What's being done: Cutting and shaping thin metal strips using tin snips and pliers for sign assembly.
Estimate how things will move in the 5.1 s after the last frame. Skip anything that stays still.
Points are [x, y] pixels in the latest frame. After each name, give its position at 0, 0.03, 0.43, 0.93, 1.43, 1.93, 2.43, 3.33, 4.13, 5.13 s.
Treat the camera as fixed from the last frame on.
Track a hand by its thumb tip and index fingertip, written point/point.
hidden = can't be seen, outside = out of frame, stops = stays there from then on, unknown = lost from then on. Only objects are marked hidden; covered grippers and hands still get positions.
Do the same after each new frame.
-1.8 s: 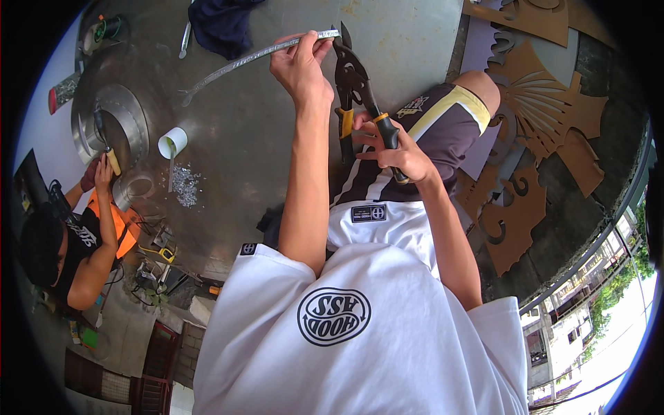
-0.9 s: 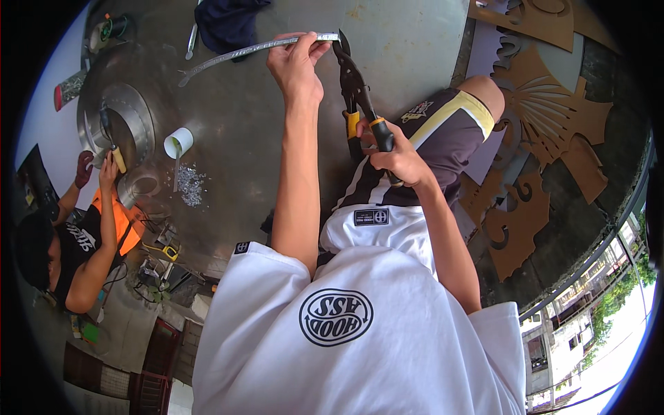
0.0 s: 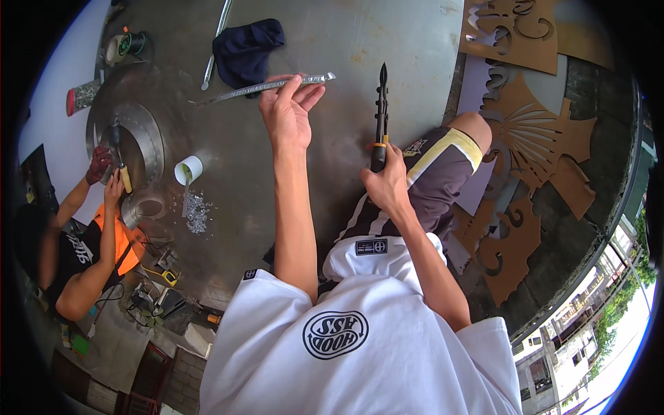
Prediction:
long thin metal strip: [265, 86] [266, 85] [262, 83] [264, 98] [261, 72] [271, 72] [260, 88] stops
black and yellow tin snips: [382, 119] [383, 118] [359, 112] [382, 99] [382, 99] [382, 99] [385, 103] [376, 99] [379, 107] [377, 69]
left hand: [299, 77]/[295, 75] [298, 78]/[295, 76] [284, 82]/[282, 79] [342, 118]/[338, 117] [322, 91]/[319, 88] [329, 102]/[314, 95] [391, 140]/[357, 122] [384, 146]/[348, 113] [367, 144]/[358, 137] [348, 146]/[312, 124]
right hand: [368, 175]/[372, 151] [369, 169]/[378, 146] [333, 157]/[356, 143] [366, 141]/[370, 144] [410, 156]/[410, 152] [415, 137]/[420, 144] [425, 136]/[425, 133] [430, 134]/[434, 130] [421, 140]/[427, 136] [362, 115]/[456, 75]

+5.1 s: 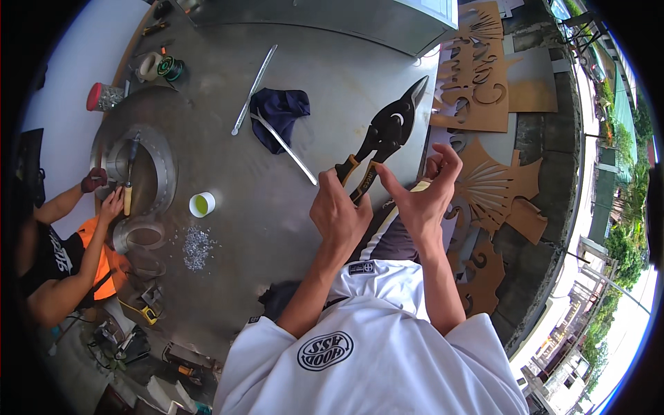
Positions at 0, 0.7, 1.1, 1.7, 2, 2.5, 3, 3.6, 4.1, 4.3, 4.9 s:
black and yellow tin snips: [380, 141] [397, 183] [341, 147] [305, 158] [306, 151] [416, 106] hidden hidden hidden hidden hidden
blue plastic basket of tools: hidden hidden hidden hidden [294, 77] [294, 77] [294, 77] [262, 82] [275, 84] [286, 90] [309, 100]
left hand: [360, 193]/[341, 174] [367, 211]/[355, 195] [335, 182]/[320, 171] [313, 170]/[286, 174] [315, 170]/[290, 176] [429, 144]/[422, 134] [330, 89]/[322, 82] [260, 95]/[242, 97] [277, 105]/[268, 101] [290, 110]/[281, 106] [317, 129]/[311, 125]
right hand: [380, 167]/[432, 144] [422, 131]/[470, 126] [483, 212]/[496, 208] [513, 171]/[506, 148] [493, 146]/[487, 130] [436, 163]/[436, 165] [428, 139]/[429, 139] [407, 106]/[407, 104] [385, 104]/[385, 103] [388, 101]/[390, 99] [378, 105]/[380, 102]

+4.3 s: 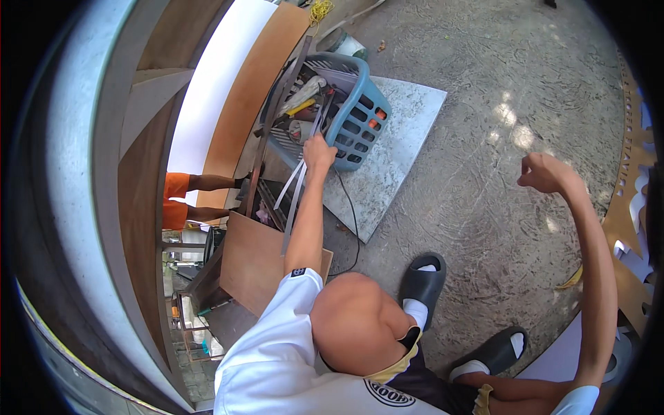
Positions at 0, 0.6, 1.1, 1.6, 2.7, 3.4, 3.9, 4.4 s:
black and yellow tin snips: hidden hidden hidden hidden hidden hidden [292, 48] [515, 99]
blue plastic basket of tools: [332, 114] [348, 137] [354, 137] [354, 137] [354, 137] [359, 135] [367, 143] [375, 108]
left hand: [334, 149]/[321, 139] [350, 194]/[338, 184] [303, 127]/[297, 138] [250, 104]/[249, 110] [328, 82]/[316, 79] [315, 69]/[306, 74] [283, 43]/[275, 59] [425, 117]/[447, 136]
right hand: [524, 182]/[531, 180] [497, 185]/[508, 179] [423, 180]/[424, 176] [345, 154]/[350, 152] [349, 165]/[359, 156] [342, 155]/[351, 147] [369, 149]/[384, 140] [465, 141]/[425, 110]

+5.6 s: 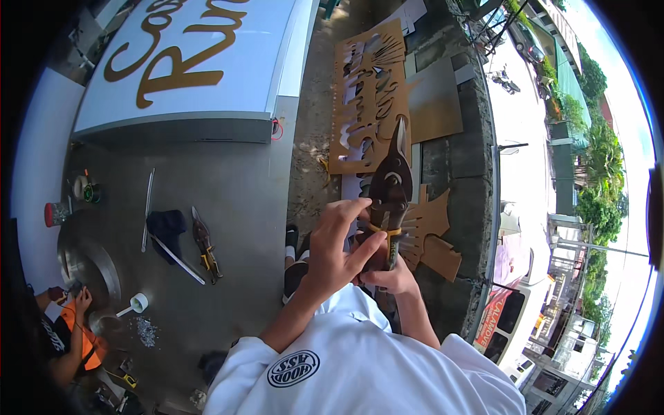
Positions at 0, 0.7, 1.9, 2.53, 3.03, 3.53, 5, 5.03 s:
black and yellow tin snips: [388, 207] [432, 245] [488, 267] [396, 264] [334, 232] [249, 197] [234, 230] [234, 230]
left hand: [379, 233]/[365, 202] [434, 267]/[429, 241] [491, 285]/[493, 265] [397, 275]/[380, 283] [246, 317]/[224, 305] [266, 260]/[247, 209] [231, 250]/[218, 240] [232, 250]/[218, 241]
right hand: [361, 277]/[357, 252] [407, 309]/[397, 278] [464, 316]/[439, 273] [407, 336]/[359, 293] [340, 326]/[277, 260] [241, 228]/[244, 222] [234, 227]/[236, 236] [233, 227]/[235, 237]

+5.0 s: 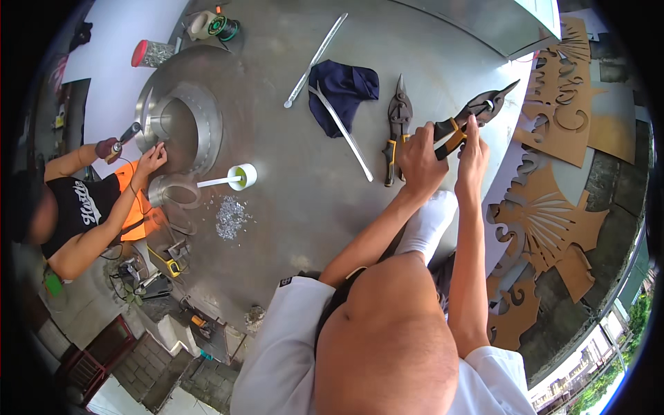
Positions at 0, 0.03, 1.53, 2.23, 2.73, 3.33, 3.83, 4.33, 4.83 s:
black and yellow tin snips: [465, 122] [464, 123] [423, 92] [420, 102] [430, 121] [519, 174] [473, 181] [449, 175] [478, 182]
small metal piece: hidden hidden hidden hidden hidden [427, 134] [430, 132] [417, 105] [413, 159]
left hand: [440, 147]/[434, 125] [439, 148]/[431, 126] [420, 129]/[394, 112] [383, 166]/[441, 144] [387, 189]/[459, 172] [439, 195]/[441, 189] [425, 128]/[426, 127] [415, 106]/[416, 107] [409, 160]/[407, 156]
right hand: [475, 119]/[457, 133] [473, 119]/[455, 133] [425, 95]/[433, 115] [443, 141]/[442, 125] [457, 171]/[406, 148] [481, 215]/[490, 171] [454, 229]/[459, 191] [437, 217]/[445, 184] [464, 215]/[468, 196]

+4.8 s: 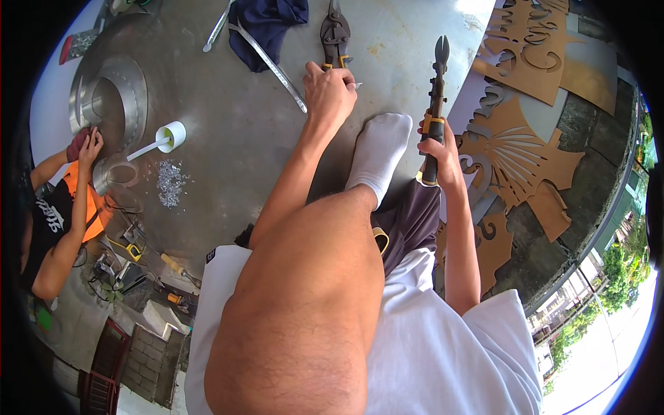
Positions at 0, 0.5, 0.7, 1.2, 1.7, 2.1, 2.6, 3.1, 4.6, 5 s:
black and yellow tin snips: [335, 50] [378, 38] stops
black and yellow tin snips: [436, 106] [397, 108] [373, 110] [373, 114] [369, 120] [364, 126] [387, 125] [376, 127] [377, 129] [382, 133]
small metal piece: [357, 85] [358, 39] [345, 44] [340, 53] [340, 57] [336, 61] [339, 60] [348, 62] [342, 64] [351, 66]
left hand: [352, 87]/[351, 83] [355, 44]/[356, 47] [346, 45]/[348, 45] [334, 54]/[340, 53] [338, 57]/[341, 56] [331, 57]/[332, 62] [332, 57]/[335, 61] [342, 60]/[343, 62] [336, 62]/[337, 61] [342, 63]/[344, 63]
right hand: [421, 142]/[425, 123] [383, 155]/[403, 123] [367, 158]/[395, 119] [368, 156]/[401, 120] [368, 165]/[385, 143] [364, 168]/[368, 162] [388, 164]/[375, 151] [376, 173]/[377, 155] [377, 171]/[373, 157] [376, 178]/[391, 158]

